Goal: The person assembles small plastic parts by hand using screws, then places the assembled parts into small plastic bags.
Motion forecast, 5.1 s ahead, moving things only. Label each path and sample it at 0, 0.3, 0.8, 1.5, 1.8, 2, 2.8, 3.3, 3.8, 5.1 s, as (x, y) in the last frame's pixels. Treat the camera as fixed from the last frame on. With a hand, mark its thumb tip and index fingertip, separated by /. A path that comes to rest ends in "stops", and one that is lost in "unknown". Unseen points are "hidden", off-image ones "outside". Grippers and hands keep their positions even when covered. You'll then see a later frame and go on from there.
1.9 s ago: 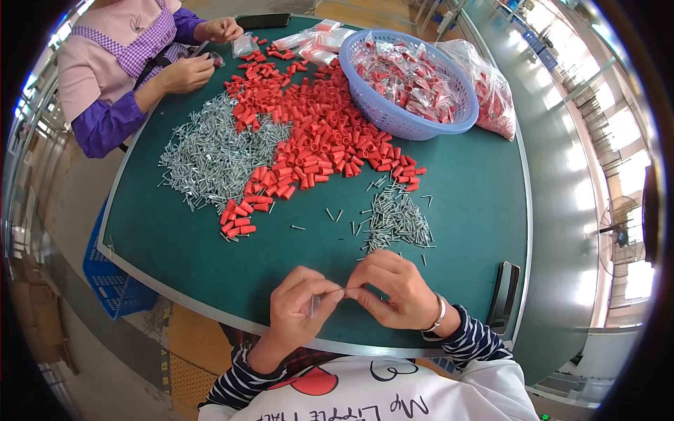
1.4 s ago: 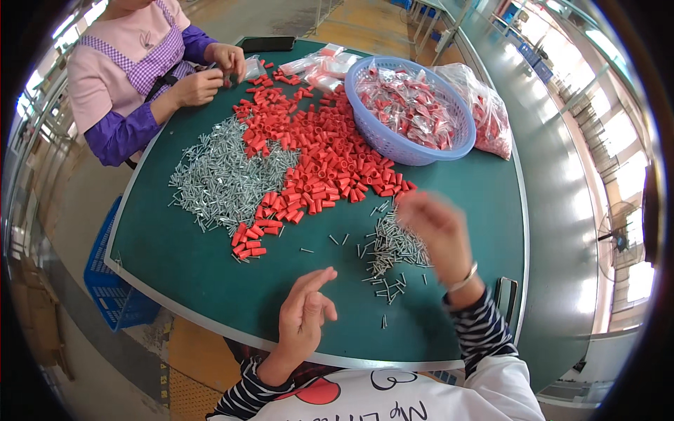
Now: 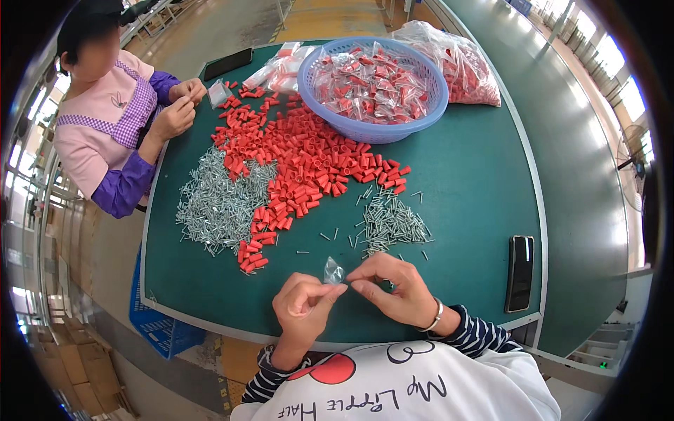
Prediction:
small clear zip bag: (334, 273) (335, 281) (343, 274) (338, 290) (346, 304) (349, 311) (347, 298) (344, 294) (347, 291) (343, 285)
few small silver screws: hidden hidden hidden hidden hidden (383, 278) (376, 278) (368, 267) (371, 258) hidden
left hand: (340, 288)/(326, 291) (341, 290)/(331, 293) (333, 287)/(335, 281) (344, 298)/(339, 299) (358, 316)/(356, 294) (360, 316)/(358, 296) (357, 302)/(345, 287) (352, 299)/(339, 283) (353, 297)/(341, 281) (352, 289)/(336, 275)
right hand: (357, 283)/(355, 273) (350, 293)/(350, 286) (350, 289)/(348, 281) (361, 305)/(348, 292) (370, 318)/(356, 307) (373, 321)/(358, 312) (388, 284)/(383, 278) (383, 279)/(372, 270) (386, 273)/(385, 269) (324, 210)/(316, 197)

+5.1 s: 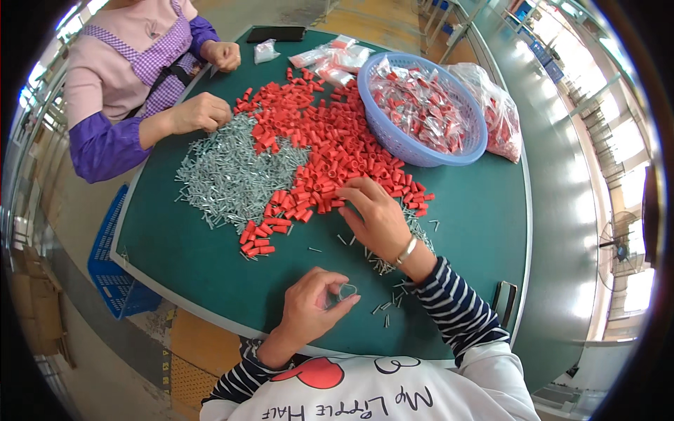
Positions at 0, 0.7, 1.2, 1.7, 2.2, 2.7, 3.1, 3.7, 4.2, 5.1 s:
small clear zip bag: (345, 293) (338, 285) (331, 285) (335, 288) (330, 297) (351, 289) (348, 290) (352, 295) (352, 291) hidden
pair of red plastic caps: (338, 203) (361, 218) (349, 274) (339, 286) (333, 293) (353, 289) hidden hidden hidden hidden
left hand: (352, 298)/(342, 280) (346, 291)/(336, 274) (348, 288)/(334, 272) (352, 293)/(334, 275) (352, 303)/(322, 295) (343, 293)/(338, 284) (343, 293)/(339, 285) (346, 293)/(342, 290) (344, 289)/(341, 283) (321, 281)/(335, 257)
right hand: (345, 213)/(341, 197) (360, 222)/(353, 212) (350, 285)/(339, 269) (360, 289)/(347, 275) (348, 306)/(337, 289) (352, 295)/(351, 287) (355, 294)/(355, 288) (357, 293)/(361, 290) (358, 287)/(359, 283) (322, 297)/(325, 278)

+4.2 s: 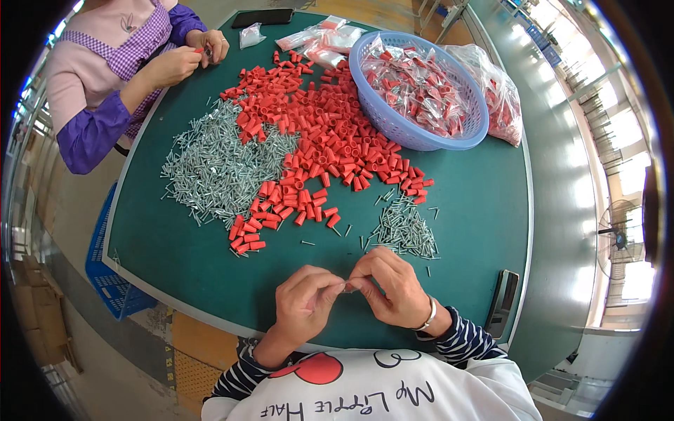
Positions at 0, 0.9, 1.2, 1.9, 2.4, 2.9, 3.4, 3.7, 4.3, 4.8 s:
small clear zip bag: hidden hidden hidden (332, 277) (327, 283) (335, 285) (335, 285) (338, 295) (346, 315) (347, 312)
bunch of empty clear zip bags: hidden hidden hidden (303, 290) (294, 300) (311, 308) (304, 300) (311, 308) (314, 319) (324, 327)
left hand: (341, 284)/(338, 278) (316, 278)/(330, 251) (326, 279)/(336, 253) (330, 275)/(333, 263) (331, 283)/(320, 281) (337, 290)/(328, 291) (327, 287)/(327, 287) (332, 298)/(329, 302) (341, 315)/(338, 319) (353, 328)/(352, 311)
right hand: (355, 282)/(356, 279) (318, 294)/(320, 274) (325, 290)/(322, 280) (345, 272)/(345, 266) (353, 270)/(353, 261) (346, 292)/(345, 285) (348, 297)/(349, 291) (353, 308)/(349, 299) (363, 323)/(357, 314) (364, 332)/(358, 316)

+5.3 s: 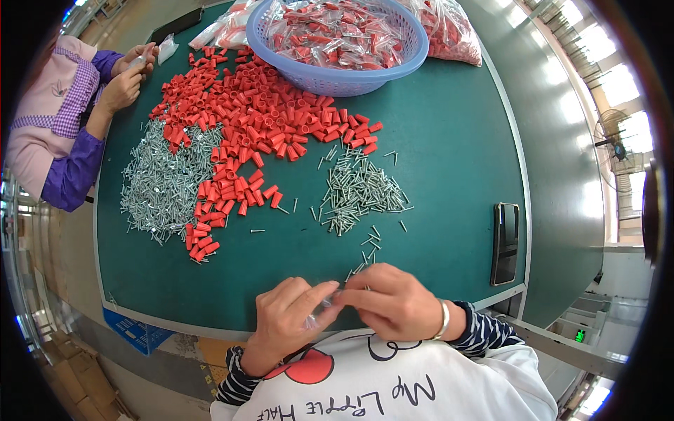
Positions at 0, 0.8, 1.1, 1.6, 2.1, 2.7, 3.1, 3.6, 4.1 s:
small clear zip bag: (326, 303) (321, 294) (323, 294) (319, 287) (317, 280) (312, 274) (310, 273) (306, 268) (298, 267)
bunch of empty clear zip bags: (312, 320) (303, 311) (304, 311) (303, 303) (302, 298) (302, 291) (300, 291) (301, 285) (295, 281)
few small silver screws: (358, 269) (358, 271) (356, 272) (347, 272) (326, 279) (315, 271) (313, 271) (307, 267) hidden
red plastic cap: hidden (275, 200) (275, 200) (275, 200) (275, 200) (283, 202) (296, 229) (314, 264) (302, 267)
red plastic cap: hidden (270, 192) (270, 192) (270, 192) (270, 192) (290, 219) (304, 237) (323, 260) (316, 255)
left hand: (333, 301)/(332, 280) (326, 299)/(323, 274) (328, 300)/(325, 273) (329, 295)/(319, 267) (323, 289)/(315, 263) (321, 281)/(310, 261) (319, 278)/(307, 260) (313, 280)/(303, 251) (304, 275)/(297, 253)
right hand: (361, 309)/(344, 297) (373, 282)/(366, 275) (373, 275)/(364, 268) (355, 279)/(352, 272) (327, 275)/(323, 262) (287, 208)/(276, 200) (332, 266)/(320, 262) (318, 270)/(316, 256) (323, 267)/(314, 252)

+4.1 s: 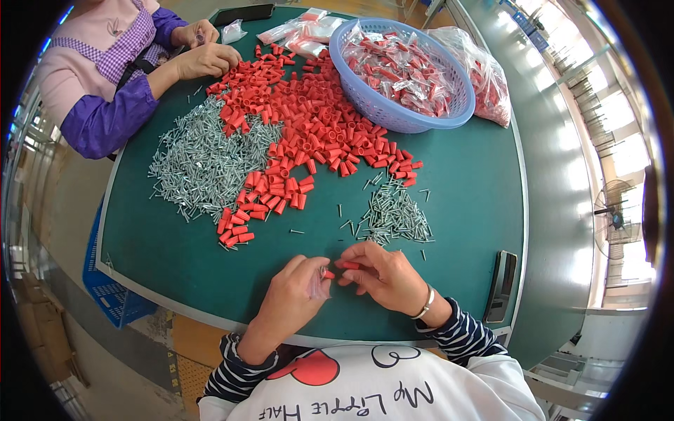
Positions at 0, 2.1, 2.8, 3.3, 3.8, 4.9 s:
small clear zip bag: (323, 275) (334, 262) (302, 231) (310, 239) (305, 239) (339, 260)
bunch of empty clear zip bags: (317, 287) hidden (307, 257) (281, 262) (272, 239) (298, 284)
few small silver screws: hidden (334, 264) (322, 252) (312, 243) (306, 243) (335, 264)
red plastic cap: (349, 265) (375, 271) hidden hidden hidden hidden
left hand: (326, 283)/(326, 261) (332, 271)/(331, 264) (315, 248)/(309, 237) (305, 252)/(300, 250) (298, 242)/(294, 242) (327, 269)/(323, 269)
right hand: (349, 278)/(344, 263) (349, 283)/(350, 281) (320, 238)/(324, 232) (328, 256)/(335, 248) (346, 253)/(337, 237) (357, 247)/(346, 252)

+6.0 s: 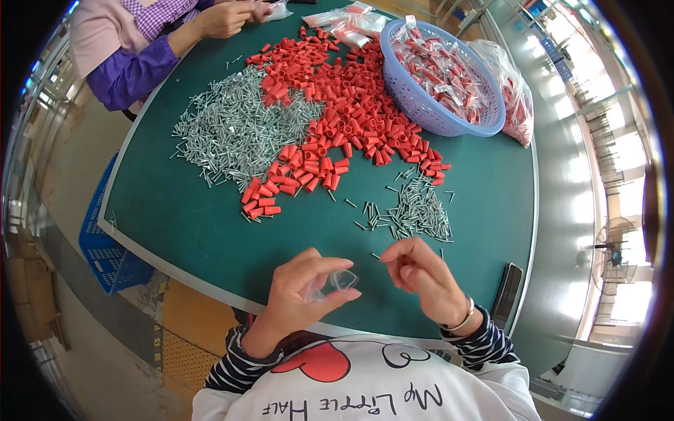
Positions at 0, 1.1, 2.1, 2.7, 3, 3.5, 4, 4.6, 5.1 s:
small clear zip bag: (341, 281) (354, 275) (350, 271) (352, 268) (352, 266) (373, 266) (364, 268) (371, 266) (370, 265)
bunch of empty clear zip bags: (314, 292) (323, 286) (324, 285) (328, 283) (328, 281) (308, 291) (315, 287) stops
few small silver screws: (341, 281) hidden hidden hidden hidden (367, 276) hidden hidden hidden
red plastic cap: hidden (363, 271) (350, 267) (353, 265) (351, 263) (375, 264) (363, 268) (371, 268) (370, 266)
left hand: (356, 299)/(348, 266) (358, 289)/(353, 258) (362, 284)/(354, 253) (360, 281)/(357, 250) (356, 275)/(353, 250) (348, 279)/(340, 250) (357, 278)/(358, 257) (356, 272)/(352, 263) (359, 269)/(350, 262)
right hand: (394, 279)/(378, 267) (358, 286)/(356, 254) (393, 256)/(395, 238) (381, 269)/(384, 258) (365, 286)/(369, 270) (388, 270)/(389, 262) (371, 281)/(375, 270) (385, 267)/(383, 264) (385, 265)/(382, 261)

